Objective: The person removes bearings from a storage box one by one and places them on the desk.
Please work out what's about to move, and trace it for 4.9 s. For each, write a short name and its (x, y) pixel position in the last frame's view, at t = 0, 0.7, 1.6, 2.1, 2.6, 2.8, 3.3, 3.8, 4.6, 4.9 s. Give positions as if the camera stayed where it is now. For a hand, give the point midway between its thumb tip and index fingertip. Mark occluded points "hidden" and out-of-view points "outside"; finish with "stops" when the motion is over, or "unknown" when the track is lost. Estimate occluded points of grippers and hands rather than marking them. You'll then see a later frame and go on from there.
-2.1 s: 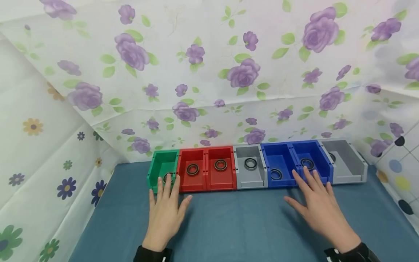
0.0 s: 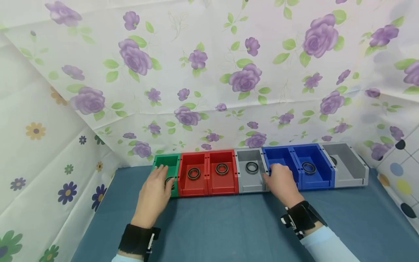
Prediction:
black ring bearing: (170, 183) (170, 183) (171, 180) (171, 179) (164, 172) (162, 168) (163, 170) (167, 184) (174, 207) (173, 209)
left hand: (170, 172) (169, 164) (171, 176) (171, 180) (168, 168) (167, 164) (167, 166) (171, 180) (179, 203) (177, 206)

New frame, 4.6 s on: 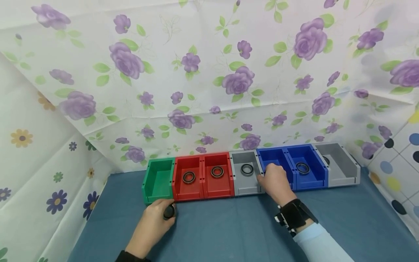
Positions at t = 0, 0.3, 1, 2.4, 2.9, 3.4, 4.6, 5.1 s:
left hand: (174, 207) (172, 211) (171, 213) (178, 188) (181, 173) (188, 166) (195, 173) (195, 174)

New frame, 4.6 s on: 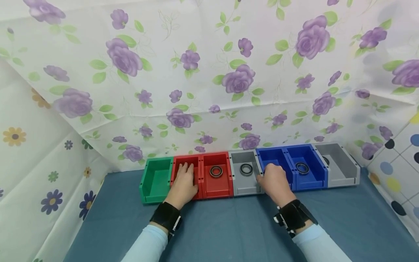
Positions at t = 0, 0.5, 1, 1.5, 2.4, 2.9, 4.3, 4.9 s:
black ring bearing: hidden hidden hidden (193, 180) (187, 176) (185, 172) (186, 209) (187, 212)
left hand: (193, 173) (194, 174) (194, 179) (194, 182) (190, 173) (188, 170) (189, 204) (189, 210)

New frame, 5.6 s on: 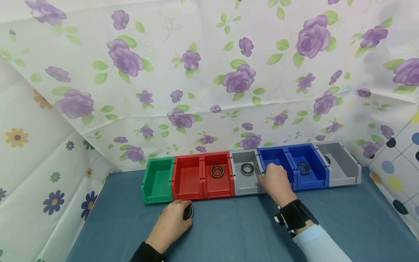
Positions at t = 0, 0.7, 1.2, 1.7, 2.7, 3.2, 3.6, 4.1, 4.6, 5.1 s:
left hand: (190, 209) (194, 204) (203, 183) (212, 169) (223, 166) (224, 169) (224, 170) (224, 171) (224, 175) (224, 178)

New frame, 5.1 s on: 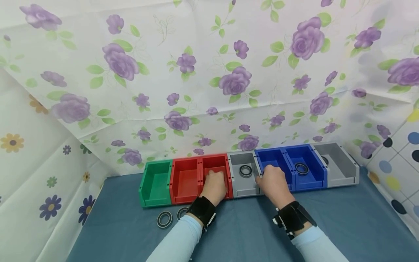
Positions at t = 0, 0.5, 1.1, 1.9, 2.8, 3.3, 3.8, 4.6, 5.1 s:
black ring bearing: hidden hidden (218, 177) (206, 171) (206, 190) (210, 207) (210, 213) stops
left hand: (222, 180) (220, 179) (220, 176) (209, 168) (209, 187) (212, 203) (212, 211) (211, 212) (212, 203)

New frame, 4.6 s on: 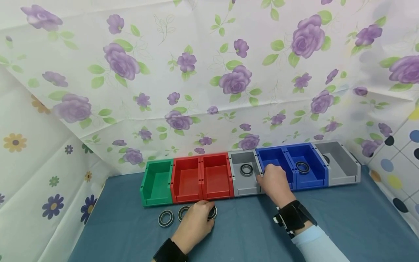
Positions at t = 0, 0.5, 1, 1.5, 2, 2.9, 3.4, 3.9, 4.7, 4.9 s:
left hand: (212, 211) (213, 202) (206, 177) (202, 168) (204, 175) stops
right hand: (255, 177) (255, 177) (255, 177) (255, 177) (256, 177) (255, 173) (234, 166) (235, 172) stops

